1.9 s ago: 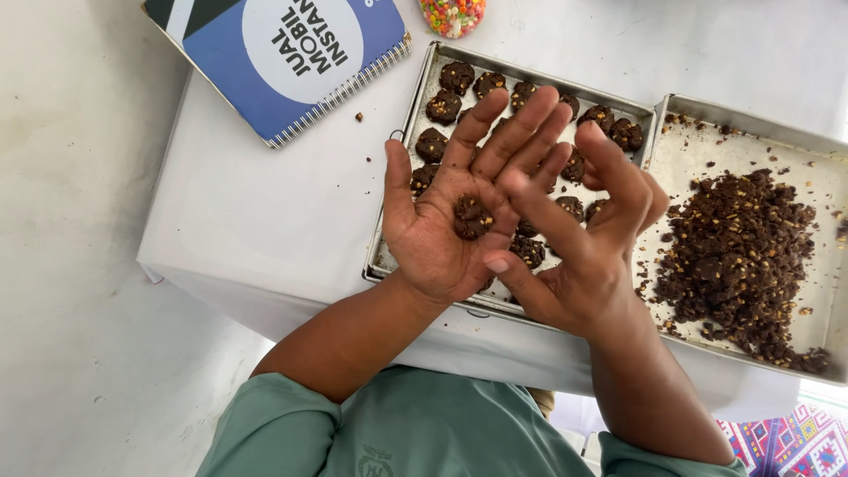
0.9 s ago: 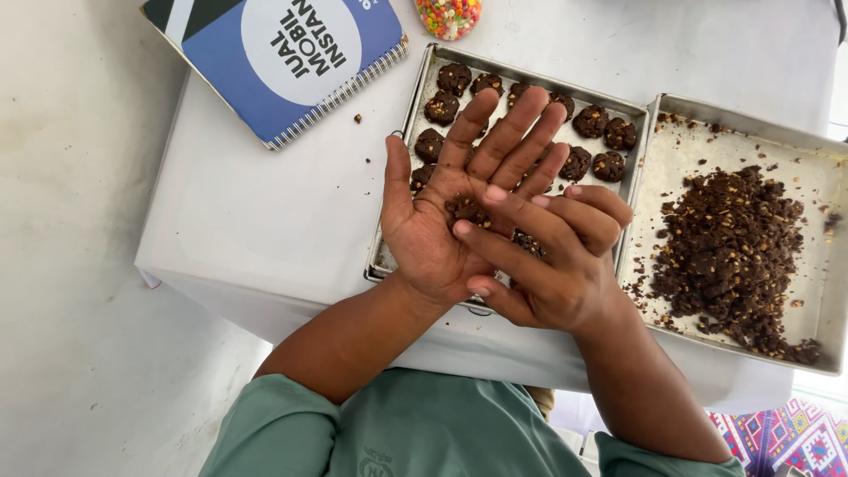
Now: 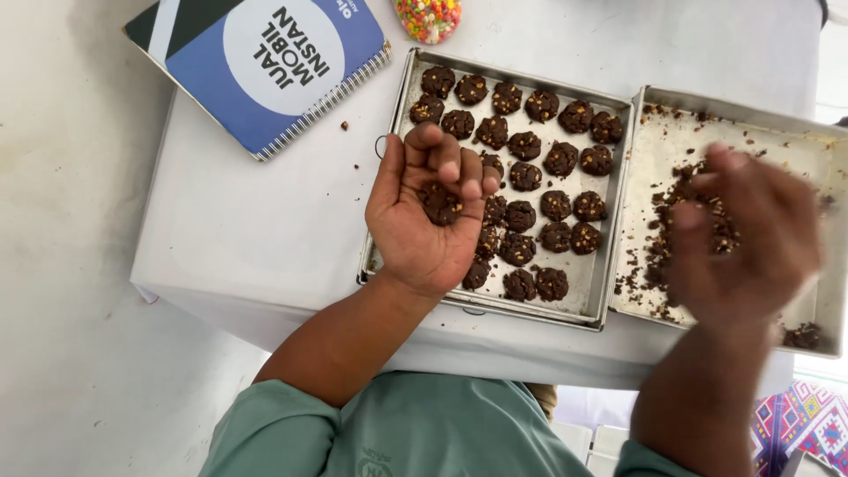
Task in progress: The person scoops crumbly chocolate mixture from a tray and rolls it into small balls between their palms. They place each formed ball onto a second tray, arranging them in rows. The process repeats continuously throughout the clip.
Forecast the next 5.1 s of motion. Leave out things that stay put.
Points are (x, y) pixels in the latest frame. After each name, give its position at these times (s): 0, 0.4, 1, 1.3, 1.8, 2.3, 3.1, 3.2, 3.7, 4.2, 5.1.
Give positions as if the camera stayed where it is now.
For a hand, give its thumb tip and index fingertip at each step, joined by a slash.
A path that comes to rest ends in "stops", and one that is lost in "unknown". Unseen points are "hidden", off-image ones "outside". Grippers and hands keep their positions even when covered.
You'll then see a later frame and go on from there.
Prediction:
chocolate nut dough ball: (441, 204) (441, 202) (439, 209) (437, 209) (440, 211) (457, 216) (465, 225) (467, 228) (456, 225) stops
left hand: (396, 140)/(437, 139) (396, 138)/(437, 146) (392, 144)/(436, 158) (391, 146)/(434, 160) (391, 146)/(436, 161) (413, 145)/(461, 167) (402, 152)/(484, 120) (401, 153)/(490, 118) (384, 159)/(469, 118) (384, 154)/(468, 106) (381, 152)/(470, 92)
right hand: (691, 196)/(715, 158) (663, 226)/(664, 186) (674, 291)/(646, 264) (662, 276)/(643, 243) (662, 274)/(647, 250) (669, 277)/(653, 254) (623, 272)/(637, 260) (556, 265)/(571, 255) (478, 233)/(485, 208) (454, 259)/(463, 217) (468, 260)/(492, 225)

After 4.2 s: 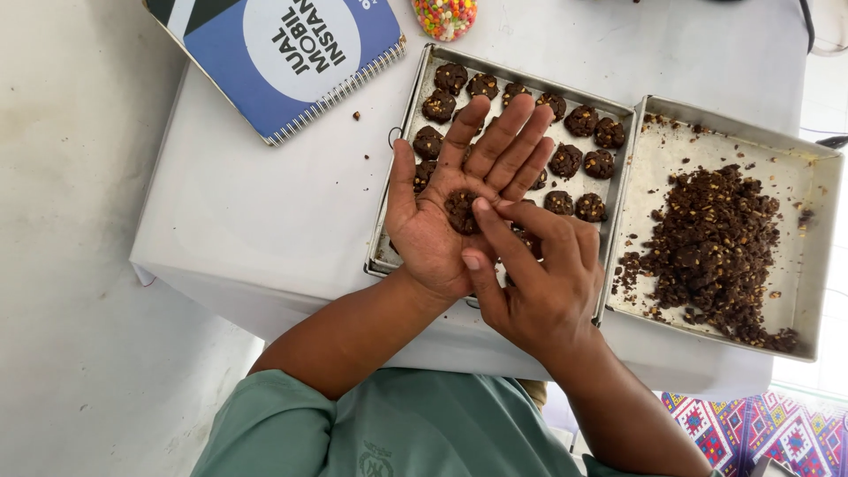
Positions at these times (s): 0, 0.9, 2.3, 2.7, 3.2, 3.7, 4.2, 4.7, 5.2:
left hand: (402, 143)/(486, 100) (402, 138)/(491, 86) (400, 139)/(473, 119) (403, 141)/(476, 129) (403, 140)/(479, 125) (395, 139)/(474, 124) stops
right hand: (471, 246)/(481, 206) (485, 247)/(512, 214) (670, 224)/(665, 217) (619, 277)/(619, 258) (617, 276)/(622, 265) (648, 279)/(644, 268) (626, 284)/(621, 275) stops

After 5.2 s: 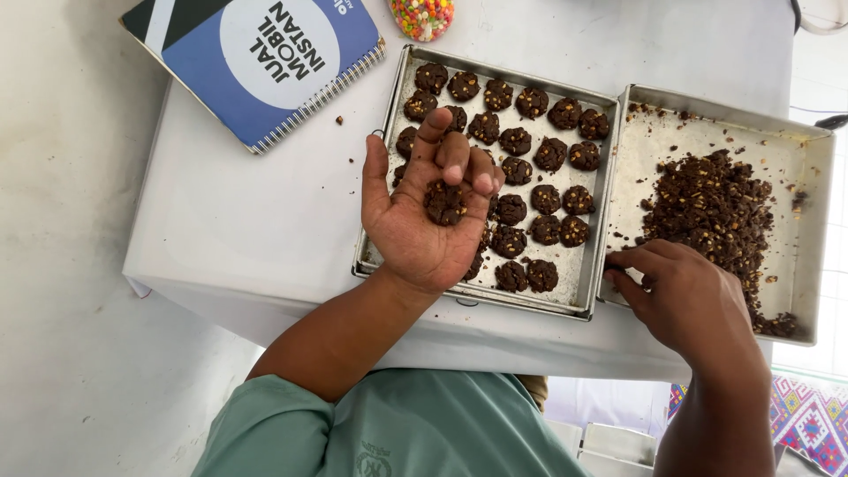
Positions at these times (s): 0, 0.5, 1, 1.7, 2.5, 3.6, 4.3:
chocolate nut dough ball: (445, 203) (446, 204) (451, 212) (453, 212) (438, 207) (429, 196) hidden
left hand: (374, 143)/(447, 122) (376, 144)/(450, 124) (370, 146)/(459, 117) (368, 147)/(457, 104) (344, 166)/(419, 103) (391, 138)/(411, 84) (441, 129)/(536, 103)
right hand: (615, 274)/(612, 263) (649, 258)/(645, 235) (716, 230)/(716, 217) (478, 216)/(487, 206) (449, 235)/(472, 186) (466, 245)/(459, 191) (504, 244)/(445, 226)

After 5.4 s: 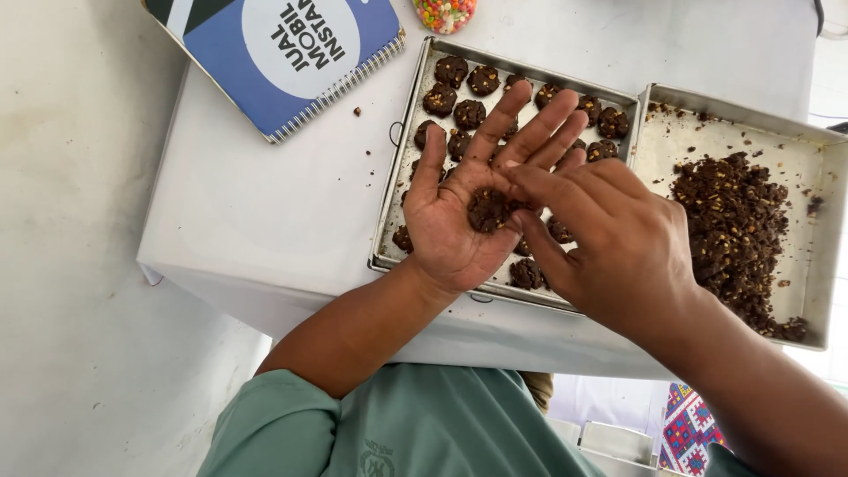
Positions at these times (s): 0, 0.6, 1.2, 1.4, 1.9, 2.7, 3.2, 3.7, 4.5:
chocolate nut dough ball: (488, 209) (482, 209) (469, 206) (473, 209) (471, 208) (478, 217) hidden hidden (478, 203)
left hand: (437, 126)/(527, 88) (424, 128)/(515, 87) (397, 134)/(487, 76) (398, 133)/(494, 76) (400, 132)/(496, 76) (431, 127)/(539, 94) (429, 125)/(536, 92) (424, 125)/(531, 88) (412, 124)/(512, 79)
right hand: (523, 203)/(519, 176) (513, 199)/(519, 178) (492, 240)/(486, 205) (489, 245)/(503, 206) (478, 243)/(492, 200) (481, 242)/(466, 207) (512, 258)/(468, 232) (494, 282)/(464, 223) (491, 279)/(472, 218)

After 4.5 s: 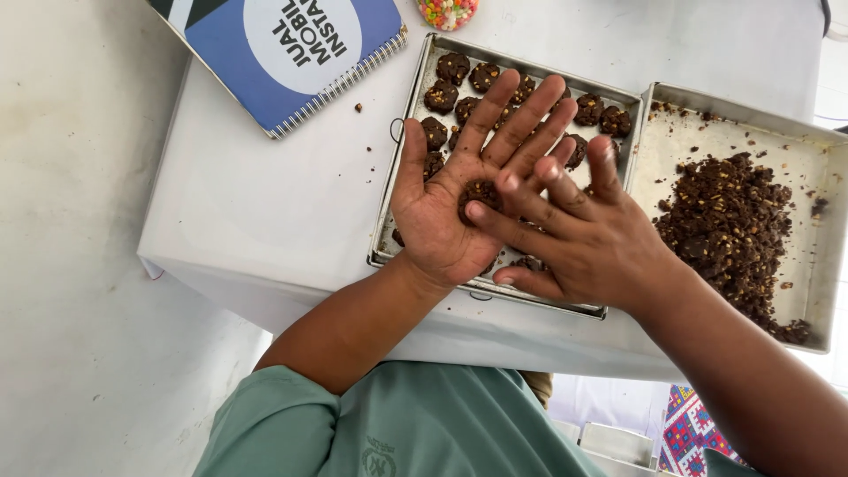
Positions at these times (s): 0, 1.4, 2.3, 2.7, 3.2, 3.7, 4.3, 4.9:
chocolate nut dough ball: (478, 200) (462, 193) (467, 196) (467, 196) (469, 197) (466, 197) (468, 198) (473, 207)
left hand: (413, 120)/(514, 76) (387, 130)/(474, 92) (394, 134)/(482, 106) (394, 136)/(481, 108) (395, 135)/(483, 108) (392, 134)/(478, 109) (393, 135)/(482, 112) (389, 140)/(492, 112)
right hand: (491, 277)/(472, 215) (709, 139)/(696, 128) (649, 222)/(651, 217) (658, 250)/(656, 224) (668, 240)/(670, 230) (674, 212)/(684, 199) (683, 212)/(680, 195) (562, 221)/(587, 208)

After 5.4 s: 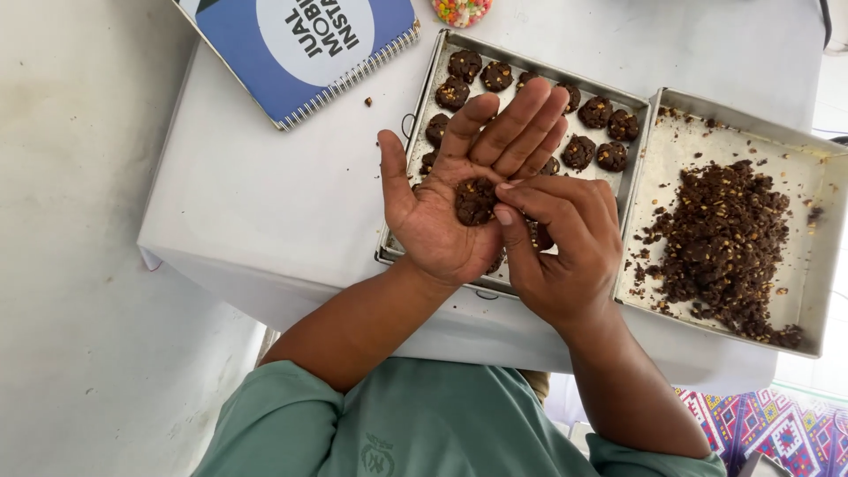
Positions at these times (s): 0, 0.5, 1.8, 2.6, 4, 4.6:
chocolate nut dough ball: (476, 201) (476, 203) (463, 195) hidden (493, 189) (486, 190)
left hand: (386, 136)/(493, 104) (389, 134)/(498, 100) (368, 139)/(464, 88) (413, 124)/(484, 52) (428, 122)/(497, 138) (420, 124)/(483, 133)
right hand: (503, 201)/(509, 196) (503, 216)/(504, 197) (491, 252)/(488, 209) (452, 280)/(473, 185) (559, 281)/(527, 276) (688, 234)/(719, 237)

